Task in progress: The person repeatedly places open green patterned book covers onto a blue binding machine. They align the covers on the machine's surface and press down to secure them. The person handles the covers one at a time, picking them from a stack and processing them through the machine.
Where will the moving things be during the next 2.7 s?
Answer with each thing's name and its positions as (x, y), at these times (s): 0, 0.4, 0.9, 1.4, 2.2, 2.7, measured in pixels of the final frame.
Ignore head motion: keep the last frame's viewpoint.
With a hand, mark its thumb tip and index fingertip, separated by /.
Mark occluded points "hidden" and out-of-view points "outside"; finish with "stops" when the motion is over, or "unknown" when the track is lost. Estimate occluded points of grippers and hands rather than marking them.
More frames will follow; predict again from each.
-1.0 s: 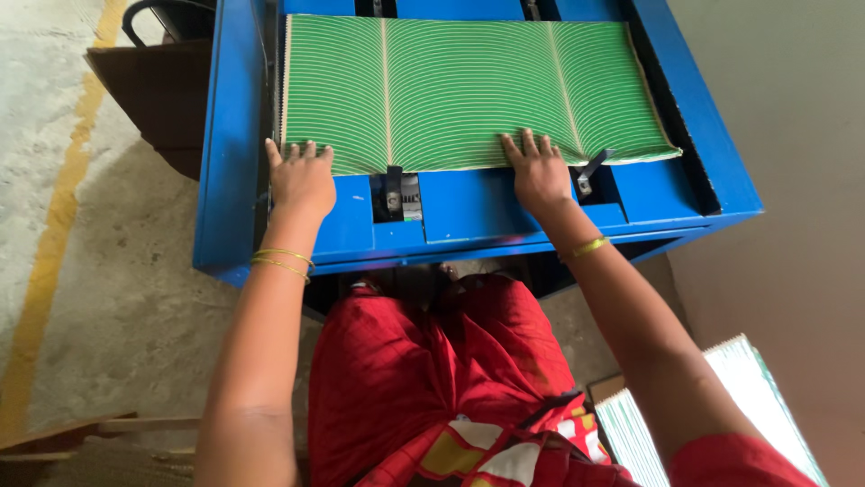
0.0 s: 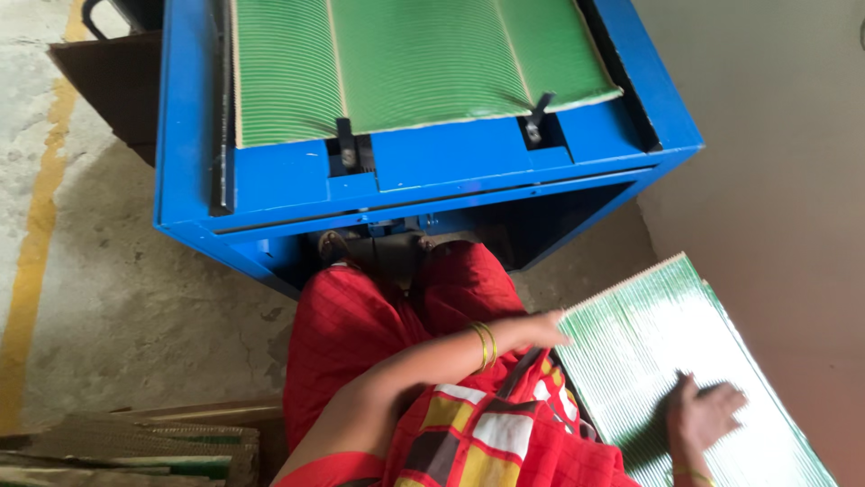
green leaf-patterned cover sheet: (689, 399) (654, 378) (536, 207) (417, 200) (421, 186) (418, 186)
left hand: (577, 341)/(583, 328) (580, 317)/(573, 313) (310, 258)/(329, 246) (208, 262)/(229, 241) (236, 270)/(240, 243) (238, 279)/(224, 234)
right hand: (689, 368)/(732, 379) (643, 332)/(676, 327) (503, 335)/(510, 273) (545, 277)/(524, 226) (576, 266)/(565, 217) (577, 264)/(574, 223)

